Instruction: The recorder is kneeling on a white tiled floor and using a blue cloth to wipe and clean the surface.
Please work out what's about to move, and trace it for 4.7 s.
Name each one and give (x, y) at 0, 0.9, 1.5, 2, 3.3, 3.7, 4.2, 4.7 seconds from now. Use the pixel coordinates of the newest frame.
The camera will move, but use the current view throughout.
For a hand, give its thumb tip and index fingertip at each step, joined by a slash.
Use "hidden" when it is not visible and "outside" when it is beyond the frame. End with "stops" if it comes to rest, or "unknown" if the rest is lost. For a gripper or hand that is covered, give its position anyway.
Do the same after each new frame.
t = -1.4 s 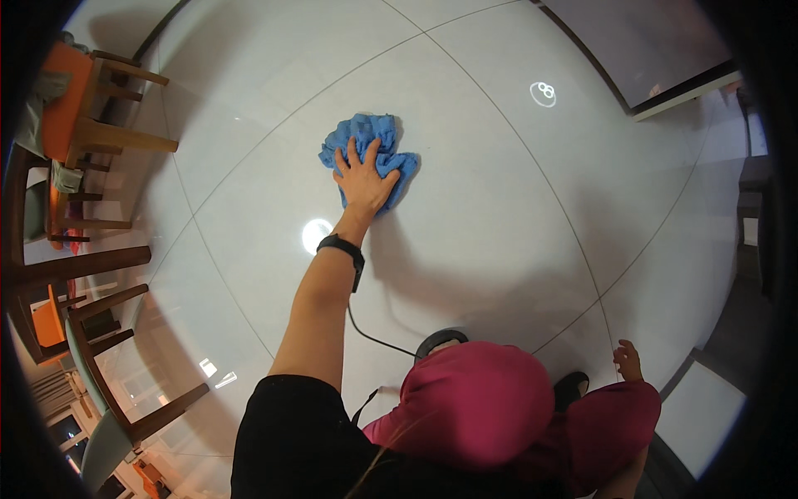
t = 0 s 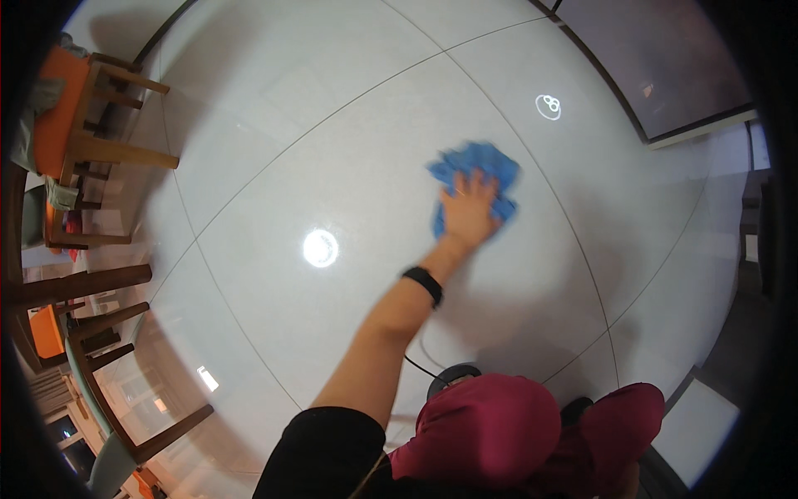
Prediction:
blue cleaning cloth: (475, 182) (486, 228) (481, 214) (384, 168) (277, 95) (382, 70) (450, 182) (451, 140)
left hand: (493, 216)/(492, 177) (453, 249)/(435, 204) (490, 255)/(499, 231) (410, 198)/(399, 170) (307, 88)/(278, 81) (409, 96)/(402, 70) (458, 241)/(445, 185) (375, 248)/(336, 238)
right hand: (625, 405)/(630, 394) (647, 389)/(650, 371) (667, 354)/(672, 337) (698, 298)/(713, 263) (448, 168)/(453, 136) (449, 166)/(455, 135) (410, 196)/(419, 164) (418, 133)/(422, 114)

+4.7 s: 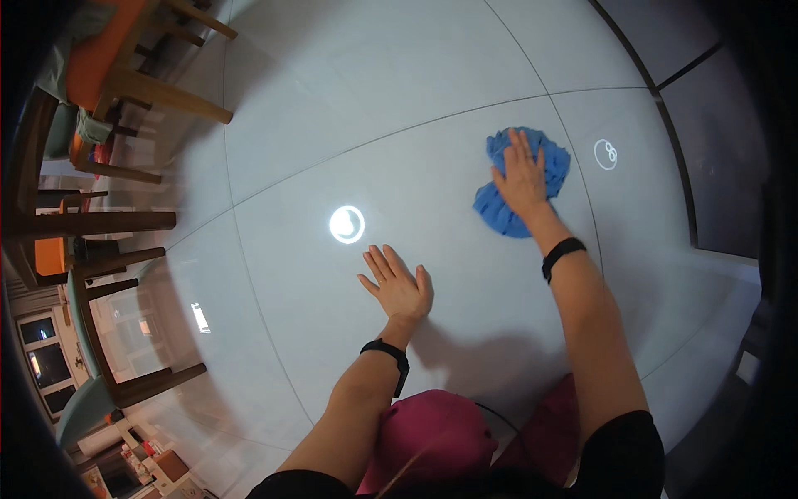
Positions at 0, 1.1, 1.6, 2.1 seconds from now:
blue cleaning cloth: (522, 182) (562, 296) (566, 406) (565, 449)
left hand: (418, 267)/(382, 245) (406, 260)/(372, 239) (348, 201)/(320, 186) (543, 418)/(577, 375)
right hand: (494, 165)/(504, 147) (540, 312)/(580, 286) (542, 420)/(574, 403) (546, 459)/(575, 445)

